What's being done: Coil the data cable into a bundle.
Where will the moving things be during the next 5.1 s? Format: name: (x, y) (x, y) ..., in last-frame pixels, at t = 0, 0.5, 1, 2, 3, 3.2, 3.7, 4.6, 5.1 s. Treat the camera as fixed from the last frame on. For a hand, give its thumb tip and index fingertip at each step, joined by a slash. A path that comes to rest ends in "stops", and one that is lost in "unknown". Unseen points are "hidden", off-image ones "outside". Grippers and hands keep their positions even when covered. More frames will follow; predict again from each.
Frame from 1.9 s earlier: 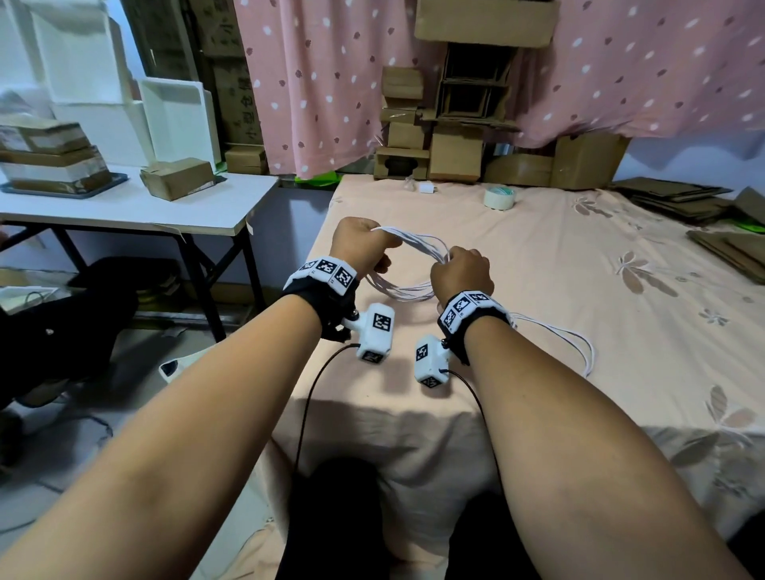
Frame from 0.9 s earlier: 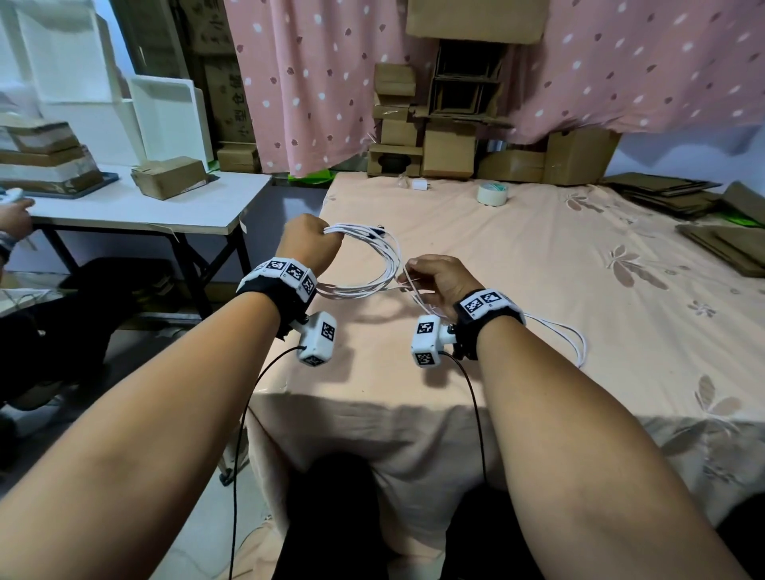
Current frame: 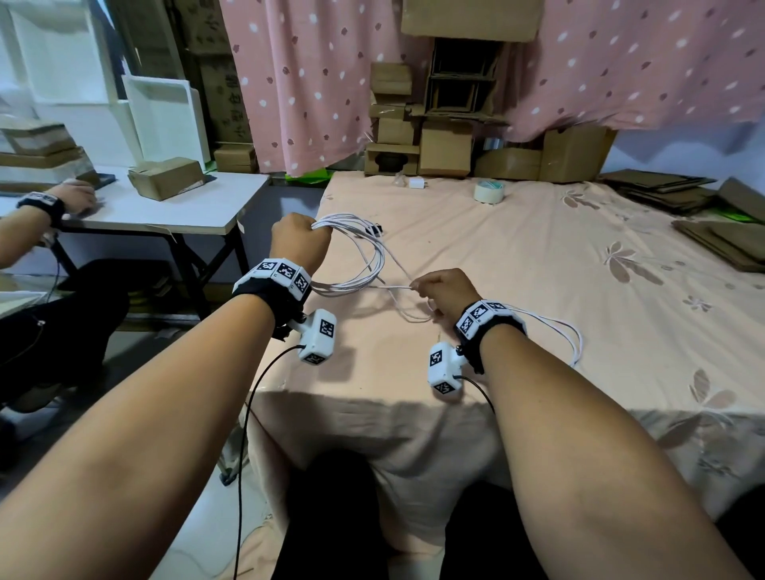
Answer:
white data cable: (375, 261) (381, 253) (380, 266) (381, 257) (389, 260) (387, 261) (385, 261) (408, 277) (399, 270)
left hand: (323, 226)/(308, 243) (333, 228)/(322, 241) (334, 239)/(321, 249) (378, 246)/(386, 254) (368, 263)/(374, 265) (368, 258)/(365, 244) (368, 246)/(372, 246) (298, 247)/(302, 241) (325, 284)/(323, 270)
right hand: (412, 288)/(411, 292) (381, 258)/(386, 269) (395, 254)/(398, 277) (404, 253)/(382, 245) (416, 251)/(401, 254) (418, 254)/(404, 258) (405, 269)/(405, 267) (431, 280)/(427, 281) (425, 269)/(418, 268)

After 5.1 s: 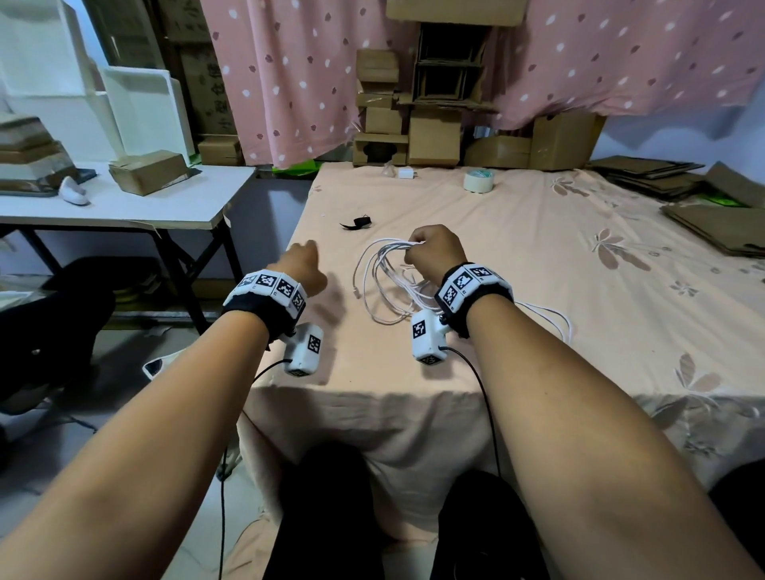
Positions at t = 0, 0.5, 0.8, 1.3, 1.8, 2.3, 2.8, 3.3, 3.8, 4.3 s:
white data cable: (387, 261) (385, 245) (398, 261) (391, 240) (385, 284) (389, 253) (385, 260) (376, 284) (372, 283) (374, 272)
left hand: (313, 277)/(311, 263) (375, 257)/(376, 259) (391, 242)/(392, 245) (398, 260)/(385, 264) (381, 240)/(362, 239) (341, 232)/(317, 222) (340, 246)/(313, 232) (337, 258)/(316, 245) (333, 257)/(316, 246) (333, 247)/(306, 241)
right hand: (414, 259)/(406, 258) (400, 251)/(394, 249) (407, 246)/(423, 246) (414, 235)/(415, 246) (399, 241)/(395, 249) (413, 248)/(396, 260) (410, 262)/(408, 262) (429, 248)/(422, 251) (429, 268)/(433, 259) (381, 287)/(384, 303)

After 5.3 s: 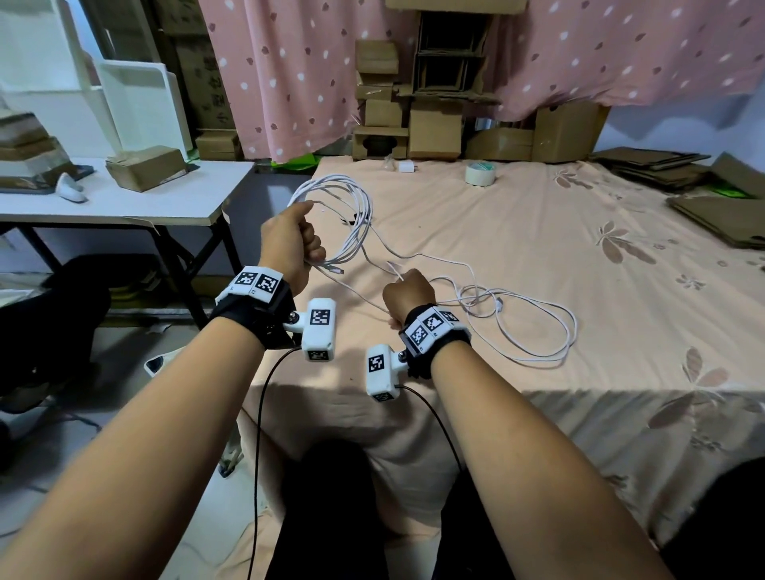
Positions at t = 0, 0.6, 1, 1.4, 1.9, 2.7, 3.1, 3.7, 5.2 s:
white data cable: (359, 233) (349, 262) (332, 255) (332, 246) (336, 261) (368, 292) (380, 272) (372, 276) (362, 272)
left hand: (311, 213)/(292, 226) (321, 212)/(321, 227) (328, 226)/(345, 222) (331, 245)/(337, 222) (337, 235)/(339, 243) (369, 269)/(340, 279) (364, 272)/(339, 283) (365, 290)/(344, 293) (372, 282)/(360, 295)
right hand: (393, 292)/(393, 289) (374, 301)/(381, 307) (349, 267)/(346, 284) (337, 282)/(342, 268) (354, 254)/(350, 264) (437, 139)/(421, 141) (465, 118)/(453, 114) (519, 40)/(505, 35) (367, 282)/(375, 290)

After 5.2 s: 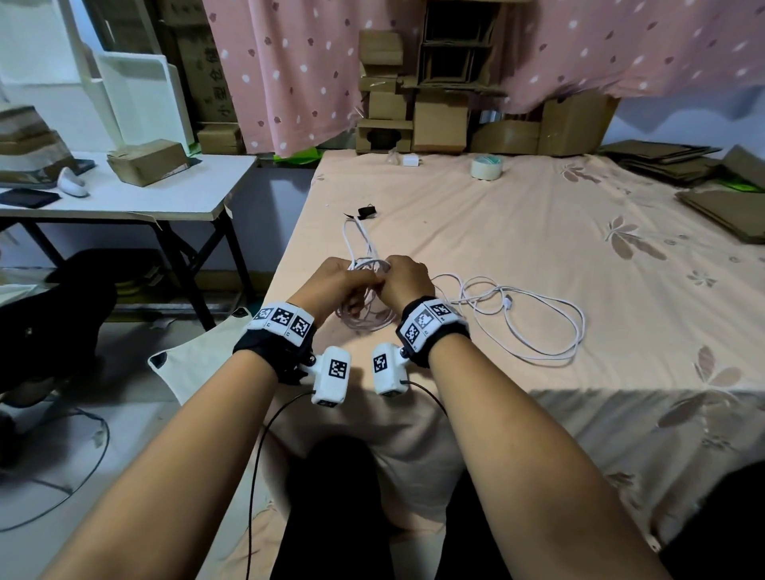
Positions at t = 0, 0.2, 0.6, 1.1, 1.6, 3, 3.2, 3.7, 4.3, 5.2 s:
white data cable: (368, 269) (384, 255) (377, 270) (387, 253) (386, 264) (375, 275) (375, 282) (383, 301) (388, 295) (381, 305)
left hand: (379, 279)/(366, 293) (377, 255)/(367, 272) (367, 263)/(356, 262) (375, 240)/(364, 244) (367, 251)/(348, 230) (324, 278)/(330, 280) (324, 282)/(326, 287) (359, 295)/(345, 285) (360, 306)/(360, 311) (334, 296)/(345, 294)
right hand: (373, 279)/(381, 287) (377, 279)/(392, 288) (370, 286)/(396, 266) (390, 268)/(376, 252) (414, 242)/(408, 242) (447, 249)/(468, 248) (450, 252)/(473, 244) (398, 288)/(413, 265) (401, 312)/(392, 289) (410, 303)/(403, 282)

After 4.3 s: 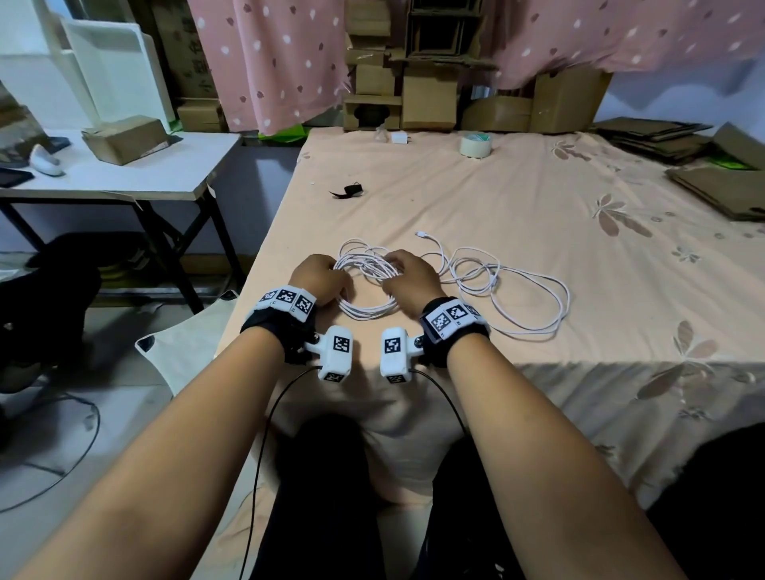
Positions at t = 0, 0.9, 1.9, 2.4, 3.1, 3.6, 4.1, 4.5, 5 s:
white data cable: (373, 273) (366, 283) (331, 282) (340, 284) (343, 284) (354, 286) (359, 281) (361, 282) (349, 278)
left hand: (345, 284)/(344, 289) (318, 273)/(328, 271) (282, 273)/(268, 258) (295, 276)/(284, 258) (301, 279)/(294, 257) (480, 317)/(485, 315) (488, 313)/(482, 317) (483, 234)/(492, 246) (464, 295)/(455, 280)
right hand: (386, 289)/(377, 267) (394, 280)/(388, 259) (475, 278)/(472, 274) (497, 302)/(495, 310) (527, 288)/(527, 275) (519, 311)/(515, 311) (549, 219)/(542, 195) (551, 264)/(539, 253) (545, 229)/(550, 225)

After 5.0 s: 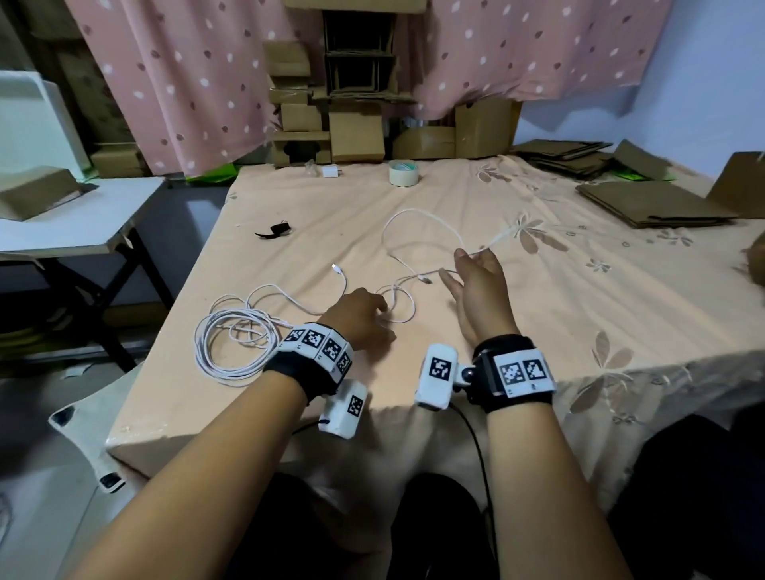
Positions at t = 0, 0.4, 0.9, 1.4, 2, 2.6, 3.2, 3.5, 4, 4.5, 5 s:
white data cable: (265, 329) (251, 328) (255, 329) (258, 332) (258, 333) (251, 328) (249, 326) (360, 291) (393, 311) (340, 340) (314, 356)
left hand: (390, 332)/(383, 316) (369, 320)/(376, 328) (394, 324)/(369, 335) (391, 287)/(376, 313) (370, 275)/(354, 302) (362, 289)/(353, 313) (350, 298)/(337, 321) (329, 309)/(313, 326) (322, 312)/(313, 328) (305, 335)/(302, 342) (258, 334)/(261, 335)
right hand: (457, 260)/(461, 255) (420, 294)/(421, 332) (436, 254)/(424, 265) (393, 265)/(388, 286) (432, 281)/(428, 278) (371, 280)/(362, 288) (380, 268)/(369, 288) (423, 250)/(415, 251) (335, 296)/(318, 285) (455, 251)/(445, 246) (359, 333)/(324, 333)

